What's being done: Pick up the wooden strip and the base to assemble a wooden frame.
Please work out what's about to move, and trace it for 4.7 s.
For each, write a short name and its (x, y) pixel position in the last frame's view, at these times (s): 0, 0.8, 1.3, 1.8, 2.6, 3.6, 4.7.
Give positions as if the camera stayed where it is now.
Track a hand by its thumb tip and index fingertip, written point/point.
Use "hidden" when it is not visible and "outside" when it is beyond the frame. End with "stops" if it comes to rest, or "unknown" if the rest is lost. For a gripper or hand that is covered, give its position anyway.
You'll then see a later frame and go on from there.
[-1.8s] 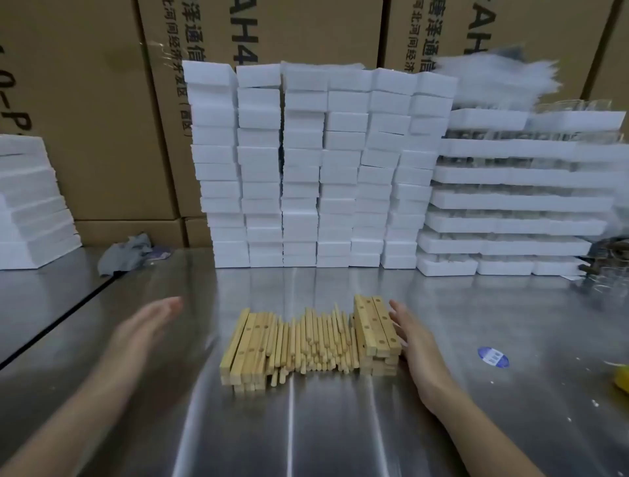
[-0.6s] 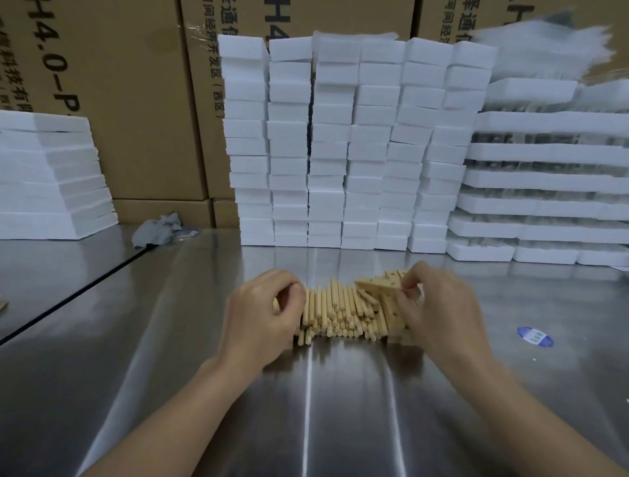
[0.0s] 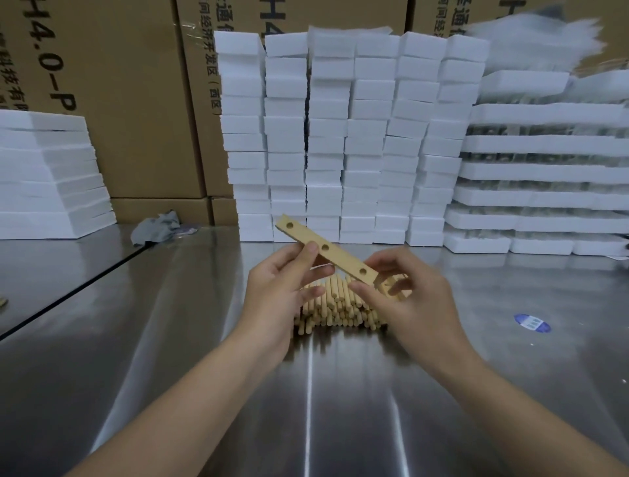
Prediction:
wooden base bar with three holes: (327, 250) (329, 251) (325, 245) (320, 246) (287, 257) (285, 256) (319, 254)
thin wooden dowel: hidden hidden hidden hidden (346, 235) (344, 269) (367, 246)
left hand: (314, 244)/(321, 244) (328, 256)/(338, 251) (331, 260)/(329, 252) (324, 259)/(318, 250) (315, 248)/(318, 251) (315, 254)/(320, 253) (326, 258)/(334, 225)
right hand: (351, 287)/(366, 269) (358, 261)/(348, 310) (338, 295)/(333, 343) (355, 258)/(365, 261) (354, 241)/(355, 238) (341, 271)/(342, 263) (361, 246)/(356, 246)

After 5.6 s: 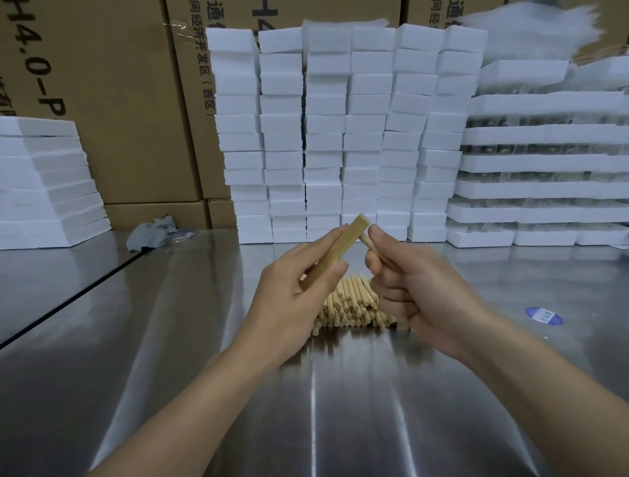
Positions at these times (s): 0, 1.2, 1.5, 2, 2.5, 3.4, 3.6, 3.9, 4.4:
wooden base bar with three holes: (332, 255) (287, 287) (318, 277) (342, 357) stops
thin wooden dowel: (381, 253) (250, 230) (278, 234) (305, 324) stops
thin wooden dowel: hidden hidden hidden hidden (308, 282) (331, 258) (334, 275) (347, 326) (346, 321)
left hand: (339, 263)/(343, 223) (242, 245)/(263, 254) (254, 232)/(274, 245) (319, 317)/(315, 291) (298, 270)/(306, 262) (309, 247)/(308, 230) (326, 258)/(331, 237) (345, 301)/(354, 288) (340, 298)/(350, 285)
right hand: (372, 225)/(378, 271) (319, 337)/(320, 288) (351, 281)/(350, 278) (382, 363)/(372, 342) (357, 309)/(363, 309) (340, 274)/(340, 271) (335, 291)/(334, 298) (347, 332)/(353, 336) (347, 327)/(351, 334)

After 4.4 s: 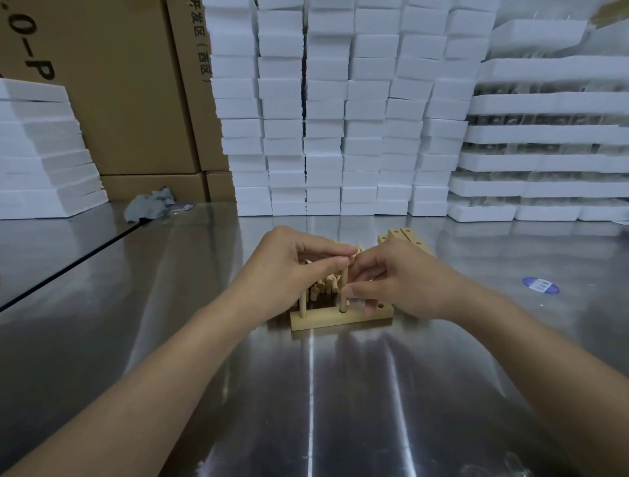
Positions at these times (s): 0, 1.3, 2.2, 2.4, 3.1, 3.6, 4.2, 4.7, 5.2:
wooden base bar with three holes: (342, 316) (338, 317) (337, 319) (336, 318) (337, 317) (331, 320) (335, 317) (329, 317) (327, 316)
thin wooden dowel: (303, 295) (303, 310) (303, 308) (303, 307) (301, 295) (303, 302) (297, 296) (288, 291) (286, 285)
thin wooden dowel: (344, 285) (342, 289) (342, 289) (342, 287) (342, 285) (338, 292) (337, 286) (327, 286) (326, 285)
left hand: (339, 263)/(348, 250) (348, 265)/(354, 253) (344, 265)/(346, 264) (342, 265)/(344, 261) (318, 236)/(339, 234) (339, 247)/(359, 247) (349, 244)/(343, 233) (336, 266)/(336, 258) (334, 266)/(333, 258)
right hand: (345, 292)/(349, 297) (332, 286)/(341, 298) (331, 290)/(343, 299) (330, 290)/(342, 301) (343, 254)/(332, 285) (335, 258)/(344, 272) (390, 202)/(367, 228) (375, 273)/(369, 259) (372, 264)/(372, 263)

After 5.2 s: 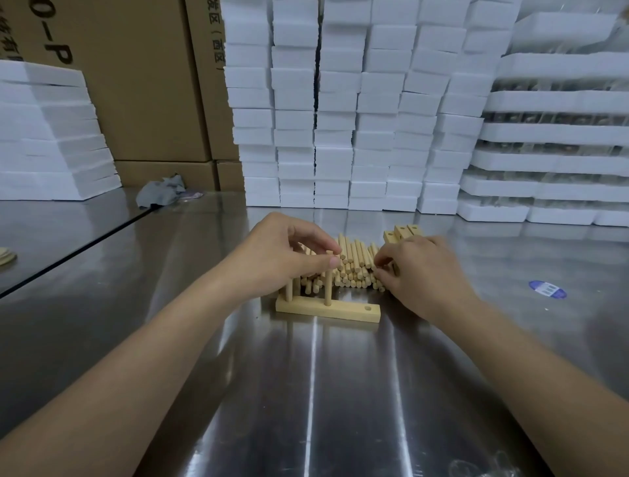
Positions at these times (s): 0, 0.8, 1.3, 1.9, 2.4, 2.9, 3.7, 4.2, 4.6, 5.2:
wooden base bar with three holes: (328, 309) (328, 309) (328, 309) (320, 308) (309, 300) stops
thin wooden dowel: (289, 283) (289, 283) (289, 283) (283, 295) hidden hidden hidden hidden hidden hidden
thin wooden dowel: (328, 278) (328, 278) (328, 278) (322, 277) (310, 271) (310, 272) hidden hidden hidden hidden
thin wooden dowel: hidden (353, 215) (348, 212) (377, 232) (360, 252) (350, 233) (350, 266) stops
left hand: (337, 260)/(337, 252) (318, 207)/(325, 220) (316, 217)/(317, 205) (336, 267)/(341, 256) (328, 261)/(325, 255) (344, 234)/(334, 240) (339, 248)/(355, 233) (324, 244)/(352, 229) (326, 244)/(354, 228) (320, 248)/(351, 234)
right hand: (376, 260)/(376, 259) (391, 214)/(385, 208) (382, 216)/(382, 205) (381, 213)/(378, 225) (363, 233)/(367, 232) (377, 227)/(377, 232) (348, 275)/(350, 279) (343, 273)/(347, 280) (344, 271)/(349, 277) (335, 276)/(338, 276)

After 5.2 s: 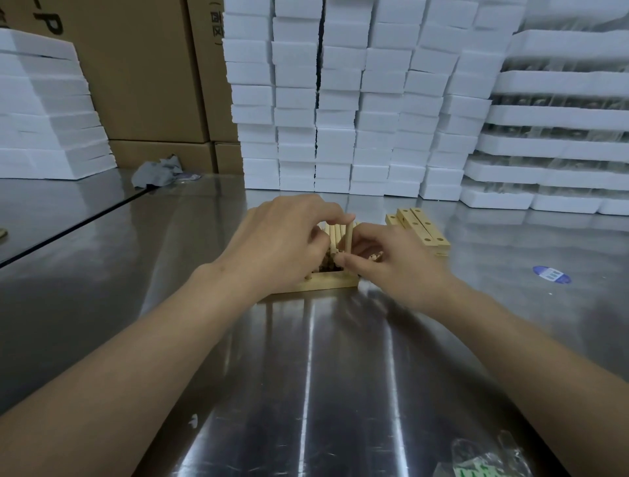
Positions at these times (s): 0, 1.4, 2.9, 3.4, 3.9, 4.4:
thin wooden dowel: hidden (276, 281) hidden hidden hidden (270, 266)
thin wooden dowel: hidden (317, 254) (304, 249) stops
left hand: (321, 226)/(353, 212) (310, 200)/(301, 233) (302, 215)/(283, 231) (303, 212)/(283, 230) (304, 207)/(282, 230) (303, 194)/(292, 224)
right hand: (336, 255)/(339, 256) (335, 249)/(363, 254) (371, 252)/(378, 230) (372, 252)/(379, 242) (368, 263)/(368, 227) (338, 281)/(347, 276)

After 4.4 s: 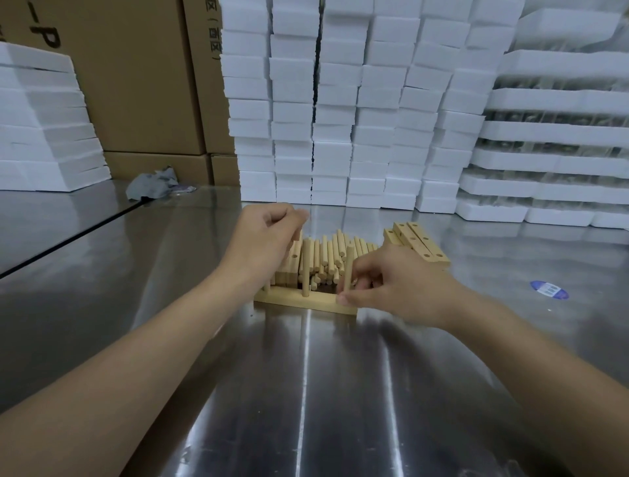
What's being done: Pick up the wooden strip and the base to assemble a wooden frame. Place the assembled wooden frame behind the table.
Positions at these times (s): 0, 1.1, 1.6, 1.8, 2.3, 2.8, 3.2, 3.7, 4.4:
wooden base bar with three holes: (306, 300) (261, 145) (272, 208) stops
thin wooden dowel: (267, 283) (236, 113) (250, 187) stops
thin wooden dowel: (306, 269) (264, 119) (271, 189) stops
thin wooden dowel: (348, 273) (293, 124) (293, 191) stops
wooden base bar with side holes: hidden hidden hidden (416, 244) (416, 244) (410, 214) (346, 308) stops
left hand: (301, 211)/(290, 241) (215, 216)/(224, 236) (219, 216)/(226, 234) (220, 218)/(233, 230) (240, 223)/(252, 235) (240, 224)/(250, 238) (241, 223)/(250, 242) (243, 224)/(251, 242) (355, 275)/(354, 238)
right hand: (337, 299)/(346, 293) (285, 152)/(289, 153) (299, 209)/(307, 197) (338, 182)/(345, 181) (410, 260)/(420, 227) (436, 199)/(428, 194) (392, 320)/(387, 316) (384, 281)/(383, 251) (358, 278)/(362, 248)

